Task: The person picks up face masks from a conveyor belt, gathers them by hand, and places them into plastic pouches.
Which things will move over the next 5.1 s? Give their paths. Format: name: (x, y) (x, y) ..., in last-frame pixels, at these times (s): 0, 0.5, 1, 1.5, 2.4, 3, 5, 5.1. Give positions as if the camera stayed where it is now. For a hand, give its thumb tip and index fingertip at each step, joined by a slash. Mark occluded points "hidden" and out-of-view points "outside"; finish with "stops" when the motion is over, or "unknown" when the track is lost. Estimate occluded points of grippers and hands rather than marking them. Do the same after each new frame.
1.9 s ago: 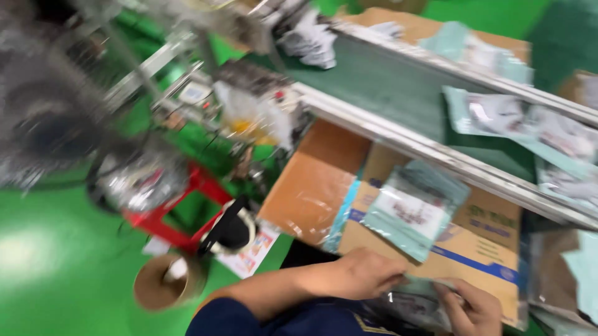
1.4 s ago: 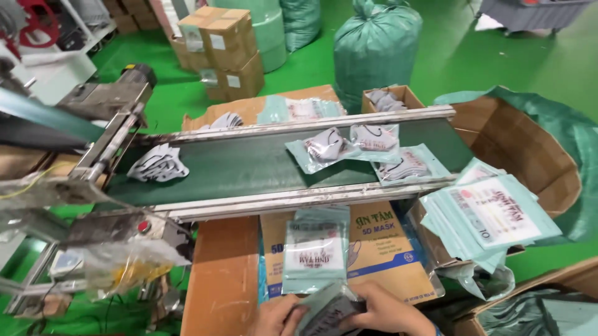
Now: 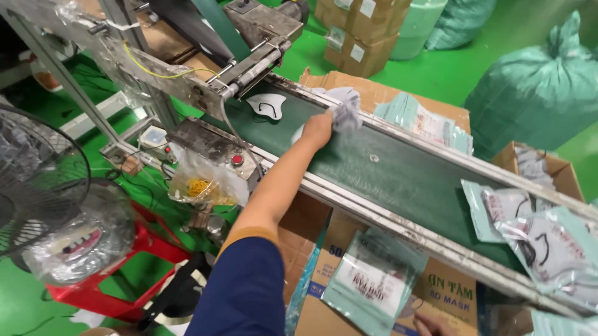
stack of grey face masks: (340, 112) (385, 292) (342, 311) (337, 326) outside outside hidden hidden
teal printed plastic pouch: (372, 280) (372, 280) (372, 280) (372, 280) (372, 280) (386, 285) outside outside
left hand: (333, 128)/(331, 124) (368, 322)/(360, 263) (326, 315)/(331, 290) (326, 333)/(337, 298) outside/(330, 327) outside outside outside

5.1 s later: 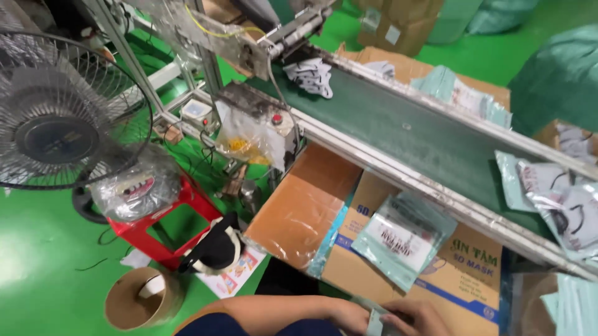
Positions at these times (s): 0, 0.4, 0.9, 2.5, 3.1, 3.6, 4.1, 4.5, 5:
teal printed plastic pouch: (377, 319) (391, 292) (390, 300) (531, 175) stops
stack of grey face masks: (310, 77) (310, 77) (310, 77) (407, 120) (385, 240) (361, 252) (369, 261) (356, 239) (355, 255)
left hand: outside/(375, 335) (383, 294)/(392, 272) (380, 295)/(374, 289) (399, 123)/(401, 108) (368, 264)/(376, 201) (347, 263)/(354, 224) (355, 265)/(357, 234) (348, 256)/(351, 240) (353, 263)/(361, 226)

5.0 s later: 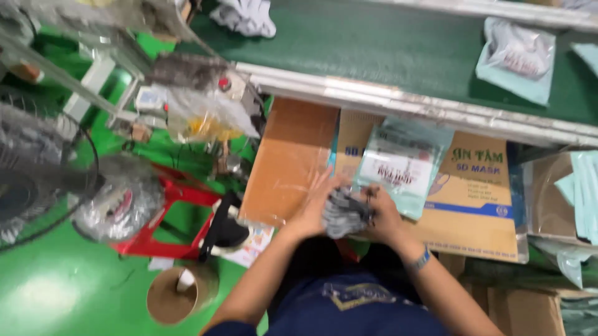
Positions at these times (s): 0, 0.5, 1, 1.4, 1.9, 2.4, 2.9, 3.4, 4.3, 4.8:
stack of grey face masks: (348, 211) (362, 213) (382, 248) (385, 250) (364, 190) hidden hidden hidden (517, 78) (517, 78)
teal printed plastic pouch: (397, 170) (397, 170) (397, 170) (404, 172) (418, 189) (396, 266) (391, 253) (400, 257) (523, 75) (523, 75)
stack of grey face masks: (245, 17) (245, 17) (245, 17) (245, 17) (245, 17) (245, 17) (245, 17) (245, 17) (245, 17) (299, 35)
left hand: (346, 222)/(343, 183) (350, 243)/(354, 205) (366, 242)/(388, 207) (369, 241)/(388, 226) (364, 198)/(366, 192) (380, 235)/(383, 227) (383, 249)/(380, 242) (387, 252)/(382, 247) (334, 201)/(330, 183) (311, 59)/(311, 20)
right hand: (353, 210)/(353, 193) (358, 234)/(356, 217) (395, 214)/(397, 210) (392, 187)/(385, 178) (372, 203)/(375, 182) (385, 258)/(383, 226) (396, 244)/(397, 238) (415, 247)/(413, 241) (469, 181)/(479, 180) unknown

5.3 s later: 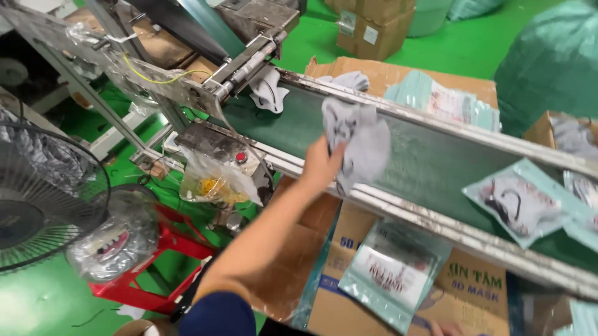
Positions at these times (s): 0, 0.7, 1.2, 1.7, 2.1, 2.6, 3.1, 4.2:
stack of grey face masks: (357, 145) (322, 326) (299, 319) (334, 315) (334, 335) outside outside (369, 306)
teal printed plastic pouch: (391, 275) (391, 275) (391, 275) (391, 275) (391, 275) (402, 283) (388, 334) (393, 301)
left hand: (344, 145)/(338, 140) (326, 310)/(326, 274) (319, 315)/(321, 263) (319, 330)/(328, 285) (320, 315)/(333, 277) outside (343, 321)/(356, 306) (354, 288)/(361, 273)
right hand: (427, 320)/(427, 313) (353, 315)/(362, 278) (327, 313)/(330, 284) (334, 320)/(342, 300) (379, 313)/(382, 306) (384, 303)/(385, 290) (387, 300)/(379, 288) (352, 321)/(357, 292)

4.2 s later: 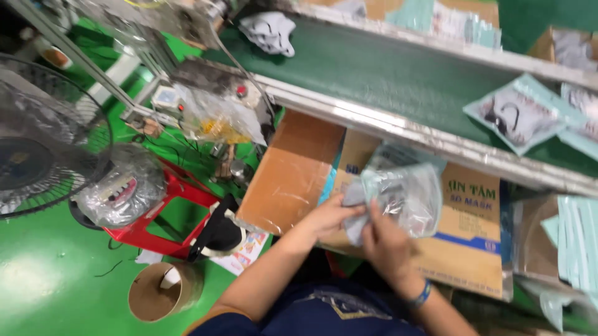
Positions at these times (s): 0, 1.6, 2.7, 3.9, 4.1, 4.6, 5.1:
stack of grey face masks: (381, 205) hidden (571, 118) stops
teal printed plastic pouch: (402, 201) (405, 240) (571, 119) stops
stack of grey face masks: (268, 33) (268, 33) (268, 33) (367, 202) (351, 209) (335, 213) (331, 212)
left hand: (362, 203)/(367, 191) (378, 261)/(392, 251) (346, 112)/(344, 83) (351, 217)/(359, 169) (336, 224)/(339, 192) (326, 221)/(330, 201) (331, 224)/(335, 215)
right hand: (363, 225)/(368, 198) (405, 247)/(404, 235) (553, 166)/(569, 164) (376, 222)/(380, 202) (357, 236)/(363, 192) (360, 247)/(365, 195) (418, 206)/(420, 194)

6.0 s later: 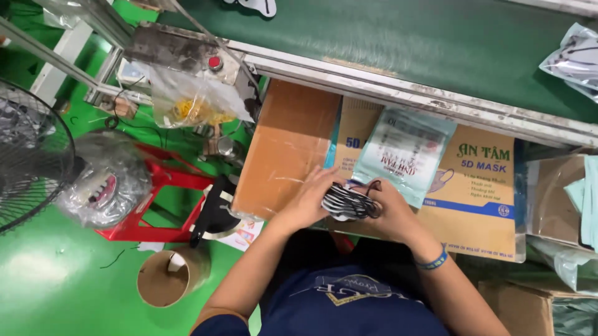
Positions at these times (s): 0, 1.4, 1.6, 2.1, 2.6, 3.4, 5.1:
stack of grey face masks: (351, 203) (385, 230) (385, 229) (364, 191) (391, 166) hidden hidden
teal printed plastic pouch: (404, 156) (412, 148) (411, 147) (432, 199) (412, 174) (439, 247) hidden
left hand: (335, 206)/(341, 182) (375, 230)/(385, 207) (377, 227)/(385, 210) (353, 187)/(362, 176) (369, 189)/(379, 175) (346, 213)/(352, 180) unknown
right hand: (359, 220)/(358, 194) (399, 181)/(402, 175) (390, 178)/(384, 157) (400, 176)/(392, 166) (375, 196)/(379, 175) (401, 227)/(402, 224) (400, 169)/(422, 153)

